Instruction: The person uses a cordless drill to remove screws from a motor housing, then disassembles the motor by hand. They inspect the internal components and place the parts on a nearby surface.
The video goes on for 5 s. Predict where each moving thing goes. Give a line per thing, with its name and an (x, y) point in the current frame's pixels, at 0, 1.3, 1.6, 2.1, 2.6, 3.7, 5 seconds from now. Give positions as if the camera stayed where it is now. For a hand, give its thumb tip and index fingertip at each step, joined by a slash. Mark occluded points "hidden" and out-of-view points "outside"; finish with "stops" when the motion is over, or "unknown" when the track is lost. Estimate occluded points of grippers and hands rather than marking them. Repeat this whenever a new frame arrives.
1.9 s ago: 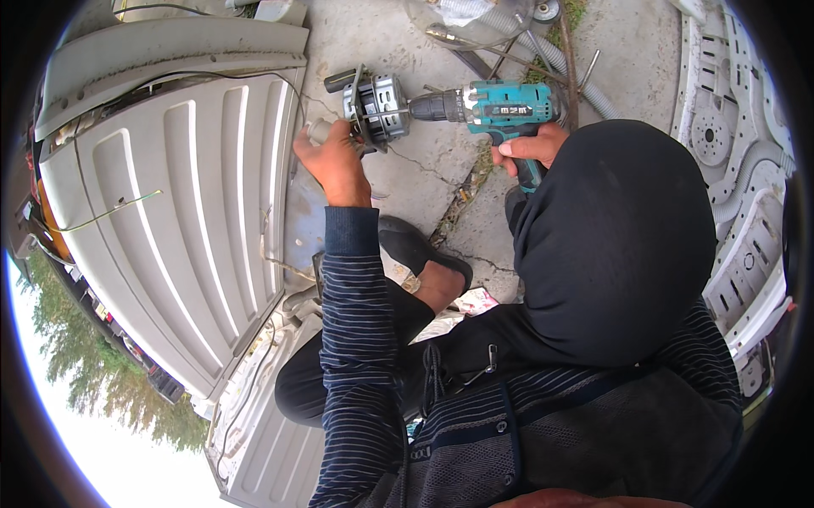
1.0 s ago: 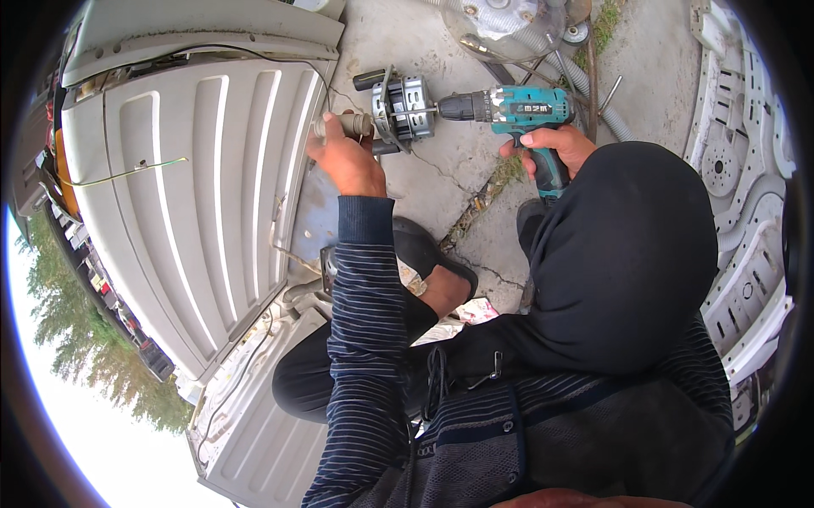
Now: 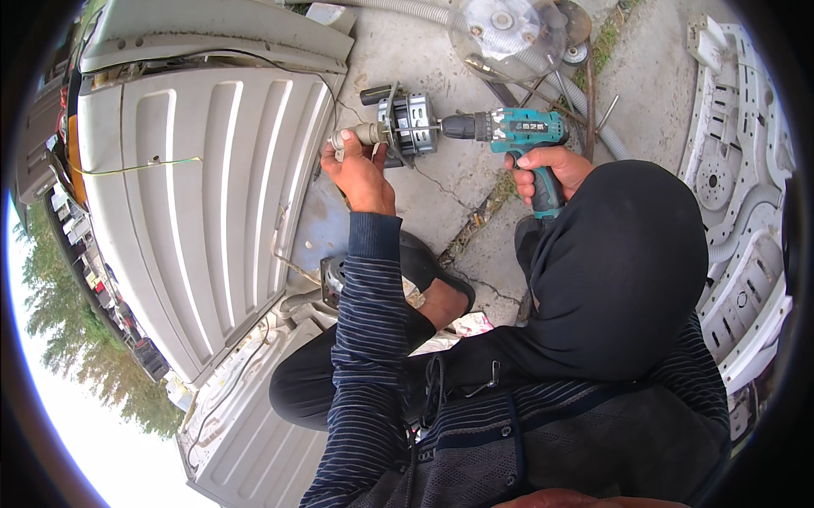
teal cordless drill: (524, 128) (523, 125) (523, 123) (523, 125) (523, 121) (525, 140) (581, 193)
silver electric motor with black core: (410, 124) (410, 122) (410, 121) (410, 123) (413, 118) (408, 129) (419, 192)
black spring motor mount: (375, 94) (375, 93) (376, 90) (375, 94) (378, 86) (375, 97) (364, 172)
left hand: (347, 129)/(336, 136) (350, 131)/(340, 131) (352, 132)/(341, 128) (353, 133)/(344, 124) (359, 125)/(347, 121) (359, 130)/(343, 128) (449, 217)/(375, 181)
right hand: (524, 161)/(508, 164) (520, 158)/(511, 162) (520, 157)/(510, 162) (517, 159)/(506, 163) (519, 152)/(509, 156) (522, 175)/(506, 173) (589, 154)/(568, 149)

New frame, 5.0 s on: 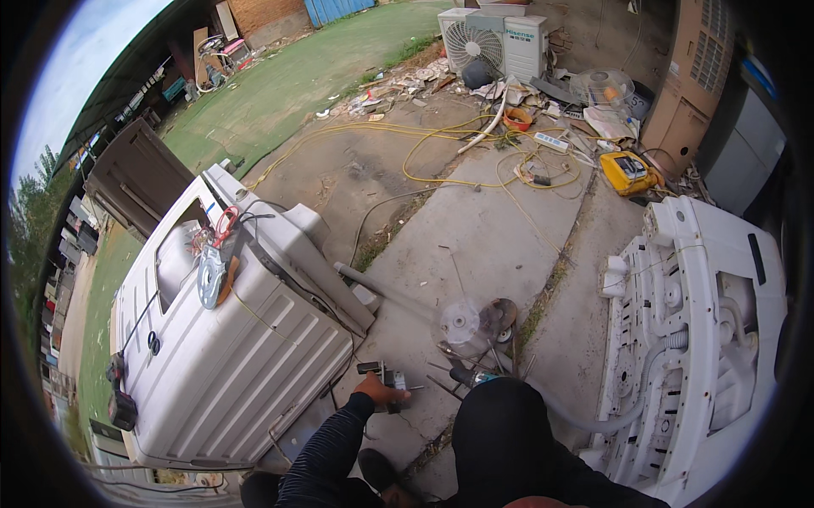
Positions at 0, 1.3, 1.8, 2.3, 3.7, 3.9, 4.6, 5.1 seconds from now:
teal cordless drill: (481, 378) hidden hidden hidden (457, 380) stops
black spring motor mount: (368, 367) (385, 358) stops
left hand: (409, 394)/(370, 377) (369, 366)/(378, 368) (365, 370)/(374, 371) stops

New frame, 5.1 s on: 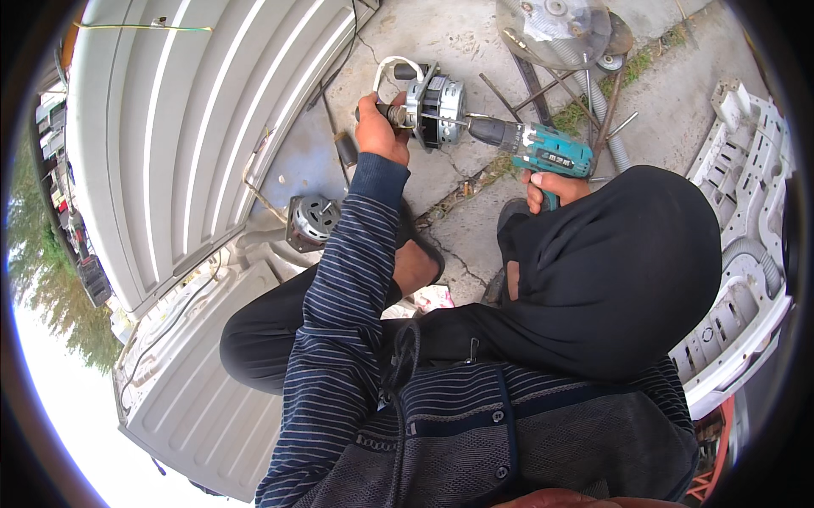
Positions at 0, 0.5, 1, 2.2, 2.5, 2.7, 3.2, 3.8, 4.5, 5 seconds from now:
teal cordless drill: (551, 150) (561, 146) (546, 91) (304, 200) (294, 205) (292, 218) (304, 228) (304, 232) (302, 226) (306, 224)
silver electric motor with rusty core: (314, 220) (314, 220) (314, 220) (309, 239) (285, 254) (280, 247) (275, 252) (282, 250) (293, 245) (298, 242)
off-white cylindrical motor mount: hidden hidden hidden hidden (273, 256) (278, 257) (291, 265) stops
left hand: (370, 94)/(386, 94) (370, 106)/(366, 113) (301, 138)/(296, 127) (288, 219)/(286, 218) (277, 253)/(262, 252) (284, 254)/(266, 255) (291, 291)/(267, 287) (275, 270)/(284, 267) (281, 264)/(281, 261) (280, 263)/(283, 261)
right hand: (533, 175)/(524, 177) (548, 174)/(530, 175) (539, 135)/(521, 120) (305, 223)/(317, 222) (298, 230)/(309, 229) (298, 242)/(306, 241) (307, 253)/(319, 256) (307, 255)/(319, 258) (309, 247)/(320, 250) (312, 244)/(322, 248)

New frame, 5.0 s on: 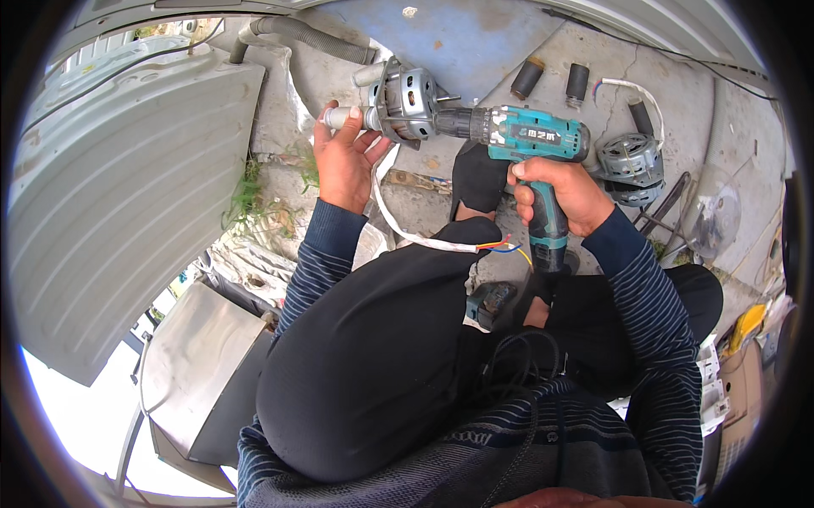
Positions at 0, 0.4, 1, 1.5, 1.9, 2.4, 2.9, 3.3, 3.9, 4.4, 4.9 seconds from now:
teal cordless drill: (534, 135) (536, 135) (535, 132) (546, 137) (680, 197) (720, 295) (681, 294) (680, 294) (681, 291) stops
silver electric motor with black core: (630, 168) (630, 168) (630, 168) (630, 168) (630, 168) (630, 168) (630, 168) (630, 168) (645, 165) stops
silver electric motor with rusty core: (408, 104) (408, 104) (409, 103) (425, 96) stops
off-white cylindrical motor mount: (346, 118) (344, 115) (347, 117) (368, 94) (408, 85) (666, 76) (682, 141) (667, 143) stops
left hand: (355, 109)/(340, 102) (353, 107)/(340, 100) (344, 109)/(340, 106) (381, 79)/(354, 68) (445, 82)/(407, 58) (702, 108)/(674, 61) (710, 157)/(690, 142) (696, 159)/(673, 138) (693, 160)/(670, 138) (694, 163)/(679, 141) (693, 165)/(677, 130)
right hand: (519, 167)/(514, 179) (519, 169)/(514, 180) (520, 166)/(510, 175) (531, 172)/(513, 177) (670, 235)/(665, 215) (702, 300)/(699, 281) (674, 297)/(672, 279) (670, 299)/(667, 282) (668, 298)/(666, 284) (669, 298)/(669, 277) (670, 293)/(668, 277)

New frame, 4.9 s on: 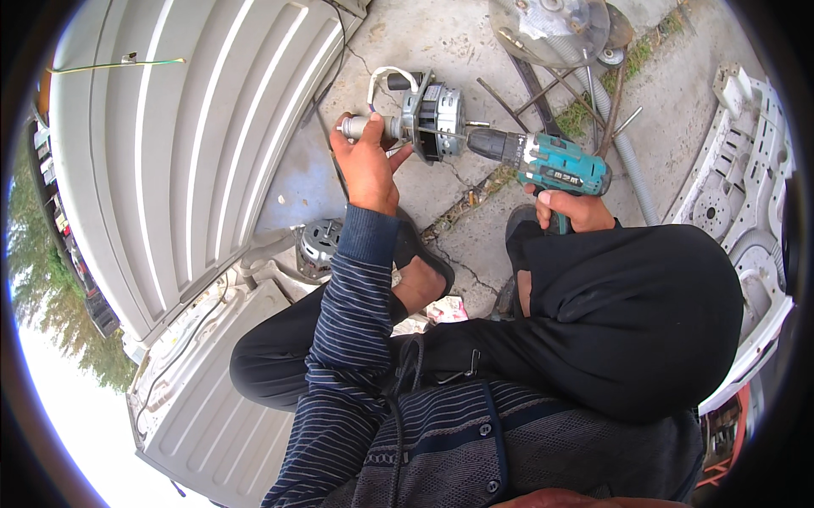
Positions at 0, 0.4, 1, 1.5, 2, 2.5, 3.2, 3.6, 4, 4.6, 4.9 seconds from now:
teal cordless drill: (561, 164) (560, 159) (561, 158) (562, 159) (558, 150) (558, 150) (557, 152) (556, 152) (553, 148) (560, 155) (595, 150)
left hand: (377, 117)/(356, 115) (374, 112)/(356, 112) (373, 113)/(361, 111) (376, 113)/(359, 109) (378, 114)/(360, 113) (380, 111)/(362, 110) (383, 114)/(364, 112) (385, 114)/(367, 111) (386, 114)/(366, 110) (392, 111)/(372, 107) (400, 68)/(345, 69)
right hand: (546, 194)/(530, 181) (549, 191)/(532, 165) (543, 194)/(533, 190) (545, 195)/(535, 190) (544, 186)/(531, 186) (544, 185)/(532, 184) (543, 186)/(532, 185) (543, 185)/(532, 184) (541, 181)/(532, 180) (544, 189)/(531, 180) (575, 172)/(562, 163)

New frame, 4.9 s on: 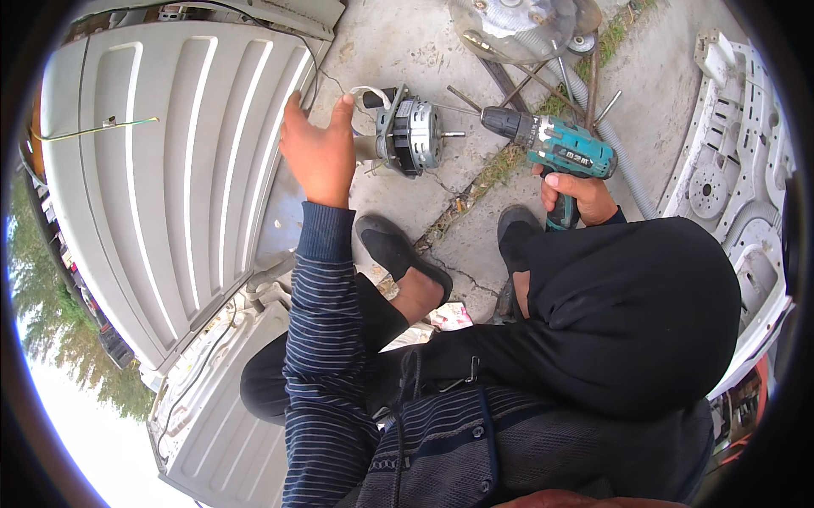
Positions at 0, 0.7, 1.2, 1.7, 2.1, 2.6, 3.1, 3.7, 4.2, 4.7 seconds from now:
teal cordless drill: (568, 147) (585, 141) (562, 144) (540, 148) (539, 145) (543, 125) (539, 113) (535, 119) (527, 121) (534, 139)
silver electric motor with black core: (412, 135) (403, 146) (403, 106) (408, 111) (406, 109) (408, 107) (405, 111) (406, 115) (407, 116) (418, 119)
beige cylindrical motor mount: (365, 149) (360, 111) (358, 87) (366, 88) (363, 86) (364, 85) (363, 89) (365, 90) (366, 91) (376, 92)
black spring motor mount: (375, 99) (357, 117) (345, 130) (355, 136) (352, 136) (357, 128) (357, 130) (348, 137) (338, 143) (333, 160)
left hand: (361, 92)/(313, 98) (359, 122)/(340, 110) (400, 129)/(339, 117) (362, 132)/(334, 141) (356, 121)/(338, 132) (361, 117)/(347, 115) (358, 119)/(356, 115) (353, 127)/(344, 124) (342, 132)/(335, 130) (332, 151)/(332, 150)
right hand: (549, 173)/(535, 165) (565, 161)/(548, 157) (556, 168)/(530, 157) (532, 172)/(511, 171) (532, 167)/(510, 173) (536, 143)/(518, 156) (529, 145)/(528, 156) (526, 151)/(523, 163) (520, 154)/(515, 164) (525, 170)/(516, 175)

